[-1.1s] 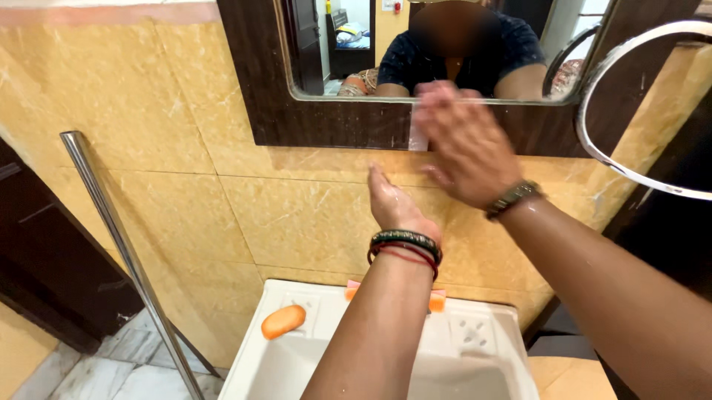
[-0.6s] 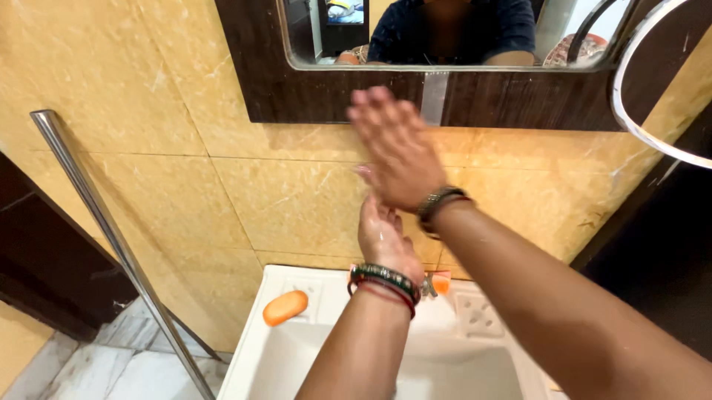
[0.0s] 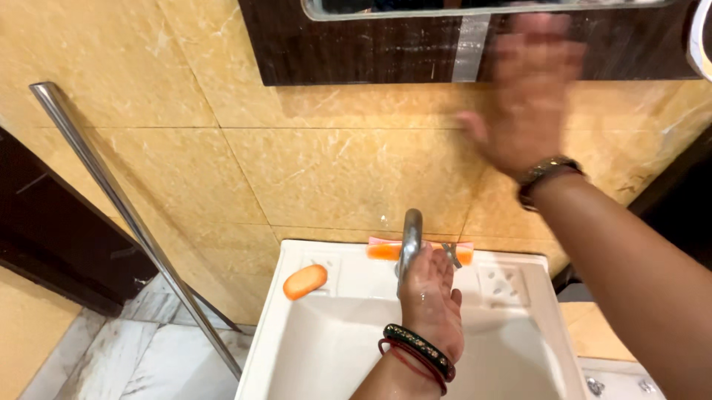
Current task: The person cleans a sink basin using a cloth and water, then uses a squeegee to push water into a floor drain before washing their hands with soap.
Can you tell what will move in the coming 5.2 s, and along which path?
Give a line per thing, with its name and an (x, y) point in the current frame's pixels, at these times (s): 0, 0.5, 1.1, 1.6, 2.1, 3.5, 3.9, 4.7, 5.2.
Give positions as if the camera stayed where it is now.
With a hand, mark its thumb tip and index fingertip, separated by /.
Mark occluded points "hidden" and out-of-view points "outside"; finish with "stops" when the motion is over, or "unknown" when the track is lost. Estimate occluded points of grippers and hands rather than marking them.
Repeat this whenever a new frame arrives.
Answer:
left hand: (423, 247)/(438, 247) (409, 294)/(416, 292) (337, 319)/(356, 309) (343, 299)/(359, 308) (297, 328)/(314, 324) (336, 311)/(358, 313) (343, 306)/(364, 311) (485, 110)/(501, 111) (399, 324)/(405, 311)
right hand: (454, 115)/(499, 32) (473, 124)/(487, 48) (406, 296)/(393, 306) (418, 285)/(397, 292) (357, 298)/(346, 307) (415, 287)/(400, 292) (419, 283)/(400, 293) (602, 91)/(588, 89) (421, 283)/(421, 262)

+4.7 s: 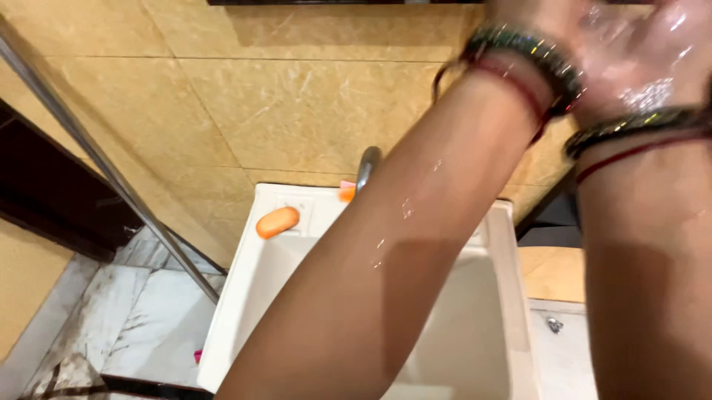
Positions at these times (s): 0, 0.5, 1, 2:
left hand: (477, 22)/(497, 25) (376, 265)/(384, 253) (362, 266)/(370, 261) (359, 352)/(357, 320)
right hand: outside (399, 224)/(401, 203) (415, 197)/(414, 188) (429, 355)/(427, 310)

